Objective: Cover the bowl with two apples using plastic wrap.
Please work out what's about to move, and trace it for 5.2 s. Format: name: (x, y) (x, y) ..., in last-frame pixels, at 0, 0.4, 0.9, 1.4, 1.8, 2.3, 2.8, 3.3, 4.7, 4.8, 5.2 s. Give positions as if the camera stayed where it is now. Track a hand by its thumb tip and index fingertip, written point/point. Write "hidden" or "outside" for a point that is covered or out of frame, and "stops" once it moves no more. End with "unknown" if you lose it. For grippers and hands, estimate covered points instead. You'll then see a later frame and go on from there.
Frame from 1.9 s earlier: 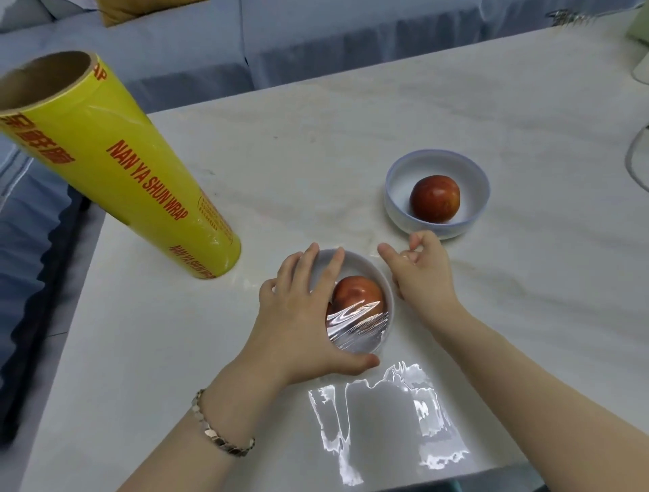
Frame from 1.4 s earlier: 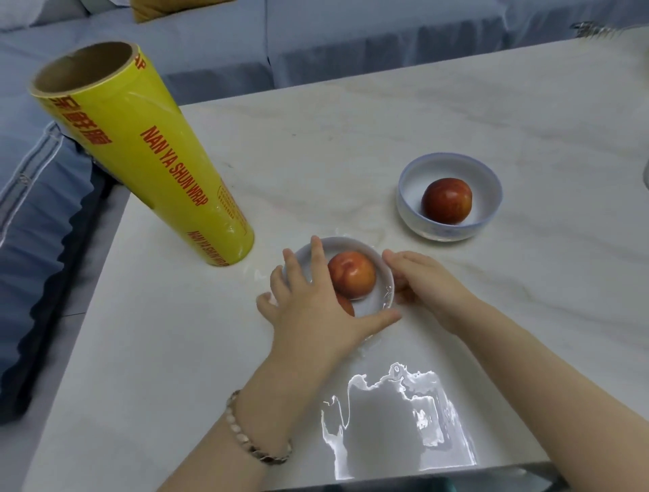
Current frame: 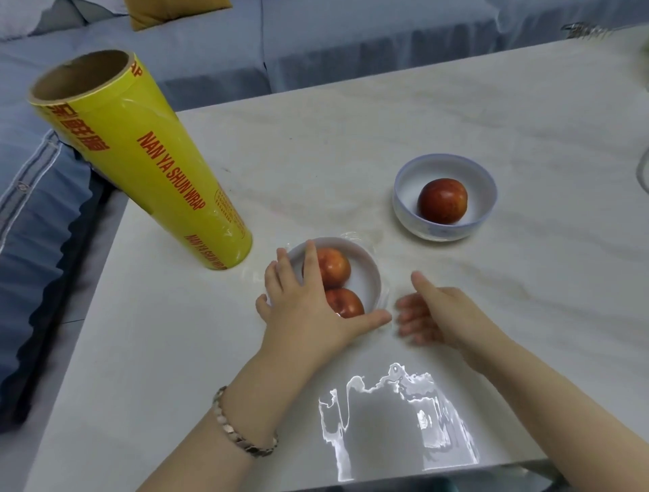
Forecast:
white bowl with two apples: (331, 289) (330, 288) (330, 287) (327, 293) (334, 307) (342, 359) (346, 361) (344, 370) (356, 352) (349, 352) (342, 362)
sheet of clear plastic wrap: (337, 289) (341, 293) (345, 294) (338, 294) (337, 307) (346, 353) (352, 349) (348, 365) (358, 351) (351, 351) (345, 359)
left hand: (387, 316)/(308, 232) (367, 352)/(343, 230) (366, 343)/(334, 228) (299, 244)/(297, 251) (289, 247)/(302, 267) (340, 304)/(316, 299) (349, 318)/(343, 297) (347, 355)/(337, 304) (322, 290)/(334, 282) (320, 292)/(339, 283) (340, 319)/(341, 300)
right hand: (404, 270)/(394, 306) (392, 264)/(392, 287) (435, 256)/(429, 282) (422, 265)/(409, 294) (382, 279)/(380, 317) (377, 309)/(377, 317) (375, 242)/(380, 256) (339, 283)/(345, 297) (392, 322)/(372, 324) (386, 322)/(364, 316) (352, 288)/(369, 311)

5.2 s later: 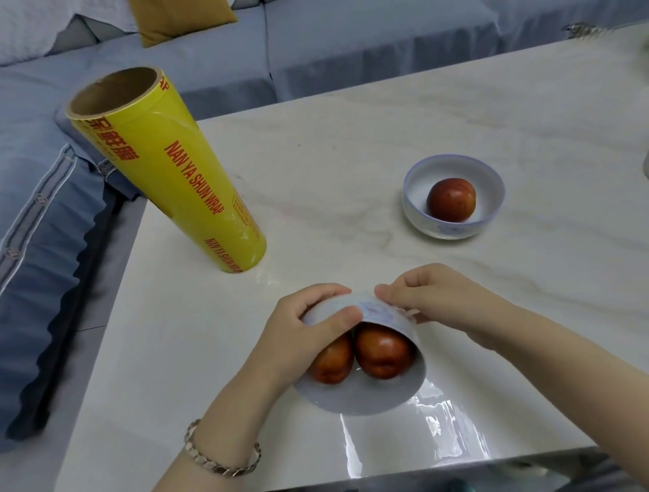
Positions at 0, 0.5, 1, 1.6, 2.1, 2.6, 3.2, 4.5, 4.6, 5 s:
sheet of clear plastic wrap: (364, 352) (364, 346) (366, 342) (360, 352) (360, 354) (350, 350) (370, 347) (371, 355) (369, 354) (366, 353)
left hand: (358, 312)/(357, 295) (354, 302)/(361, 287) (363, 304)/(370, 291) (353, 321)/(362, 294) (357, 323)/(362, 295) (338, 309)/(346, 287) (326, 284)/(346, 289) (346, 302)/(363, 291) (343, 300)/(360, 287) (332, 295)/(355, 291)
right hand: (367, 285)/(385, 306) (378, 274)/(395, 289) (382, 278)/(387, 273) (350, 286)/(355, 293) (375, 284)/(389, 281) (343, 323)/(341, 288) (409, 291)/(383, 309) (399, 293)/(401, 302) (397, 307)/(398, 312) (405, 320)/(410, 329)

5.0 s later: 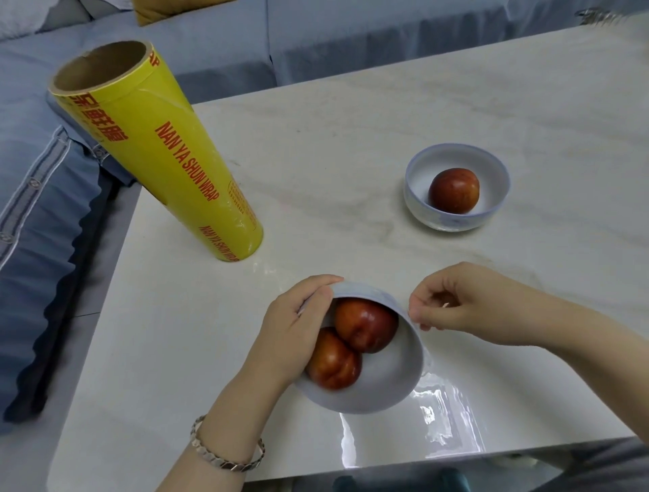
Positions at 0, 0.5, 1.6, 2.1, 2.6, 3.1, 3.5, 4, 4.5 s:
white bowl with two apples: (359, 348) (365, 348) (363, 348) (361, 347) (363, 347) (360, 347) (368, 329) (341, 335) (341, 340)
sheet of clear plastic wrap: (363, 346) (368, 346) (365, 346) (364, 344) (366, 346) (360, 347) (368, 327) (344, 333) (348, 333)
left hand: (330, 287)/(354, 284) (342, 287)/(368, 289) (343, 283)/(365, 288) (334, 285)/(356, 282) (339, 291)/(358, 284) (333, 286)/(349, 291) (322, 267)/(341, 284) (318, 267)/(342, 269) (313, 270)/(340, 268)
right hand: (404, 313)/(409, 323) (388, 284)/(423, 308) (398, 313)/(403, 307) (394, 285)/(401, 291) (377, 278)/(379, 281) (346, 301)/(331, 282) (410, 288)/(397, 315) (372, 272)/(373, 278) (362, 243)/(368, 254)

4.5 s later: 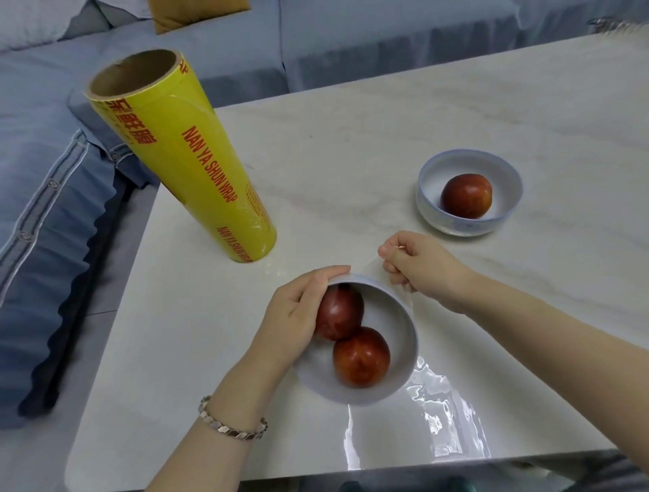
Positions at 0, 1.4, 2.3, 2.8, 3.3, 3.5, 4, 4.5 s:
white bowl with two apples: (356, 339) (357, 338) (362, 340) (387, 332) (375, 334) (382, 336) (387, 341) (386, 340)
sheet of clear plastic wrap: (361, 333) (360, 337) (362, 340) (387, 332) (379, 333) (385, 334) stops
left hand: (328, 270)/(355, 269) (334, 271)/(353, 271) (341, 273)/(358, 273) (325, 286)/(347, 280) (342, 264)/(359, 270) (349, 269)/(365, 276) (359, 273)/(385, 271) (366, 271)/(390, 272)
right hand: (375, 245)/(381, 256) (366, 273)/(372, 280) (362, 297)/(357, 282) (427, 282)/(410, 304) (402, 274)/(398, 281) (404, 268)/(409, 278) (399, 273)/(426, 286) (401, 251)/(393, 265)

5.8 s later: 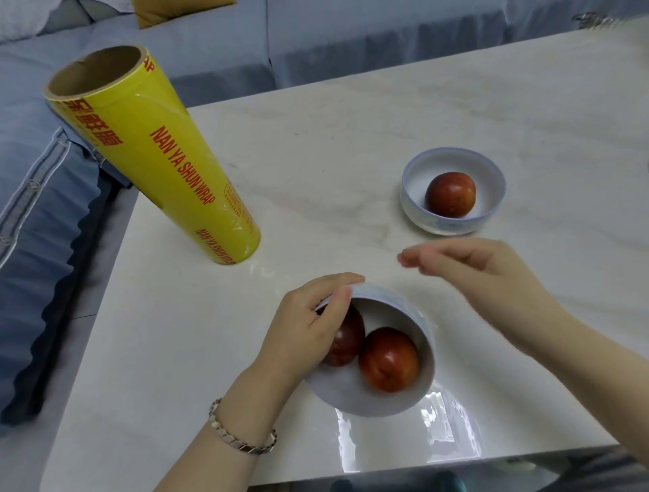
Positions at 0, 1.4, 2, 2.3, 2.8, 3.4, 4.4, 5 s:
white bowl with two apples: (370, 350) (374, 359) (382, 361) (381, 362) (379, 361) (379, 368) (363, 344) (349, 352)
sheet of clear plastic wrap: (371, 350) (377, 352) (384, 356) (384, 355) (381, 358) (381, 367) (363, 344) (350, 352)
left hand: (347, 282)/(370, 279) (344, 285)/(363, 294) (364, 288)/(386, 289) (368, 288)/(386, 290) (366, 290)/(387, 290) (361, 304)/(381, 299) (305, 275)/(335, 286) (315, 288)/(328, 289)
right hand: (410, 258)/(397, 261) (389, 248)/(393, 265) (391, 279)/(410, 291) (399, 256)/(386, 270) (376, 285)/(386, 278) (380, 305)/(408, 291) (399, 310)/(375, 301) (370, 300)/(367, 298)

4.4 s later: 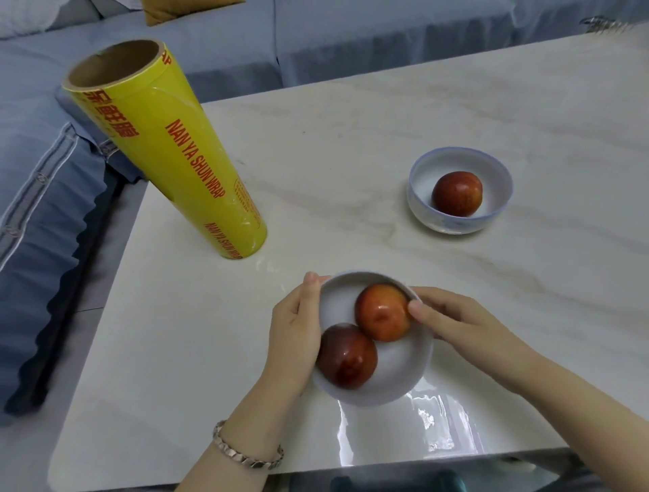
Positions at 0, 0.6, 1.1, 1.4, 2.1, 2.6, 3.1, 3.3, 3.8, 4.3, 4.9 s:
white bowl with two apples: (369, 338) (355, 346) (357, 347) (354, 351) (359, 351) (355, 351) (354, 349) (353, 348) (376, 344) (365, 342) (364, 346)
sheet of clear plastic wrap: (369, 338) (357, 346) (359, 346) (357, 349) (363, 346) (357, 350) (354, 349) (353, 348) (376, 344) (367, 341) (367, 343)
left hand: (312, 270)/(343, 281) (322, 282)/(335, 285) (320, 285)/(337, 285) (324, 292)/(341, 287) (331, 292)/(348, 286) (330, 292)/(341, 287) (322, 290)/(340, 286) (320, 281)/(338, 284) (331, 282)/(344, 291) (338, 267)/(361, 279) (335, 272)/(359, 282)
right hand: (406, 305)/(381, 297) (377, 295)/(375, 292) (385, 299)/(389, 308) (390, 304)/(400, 322) (376, 258)/(383, 281) (354, 270)/(374, 300) (346, 304)/(328, 273) (366, 264)/(344, 293) (415, 287)/(399, 281) (392, 286)/(391, 291) (378, 280)/(391, 296)

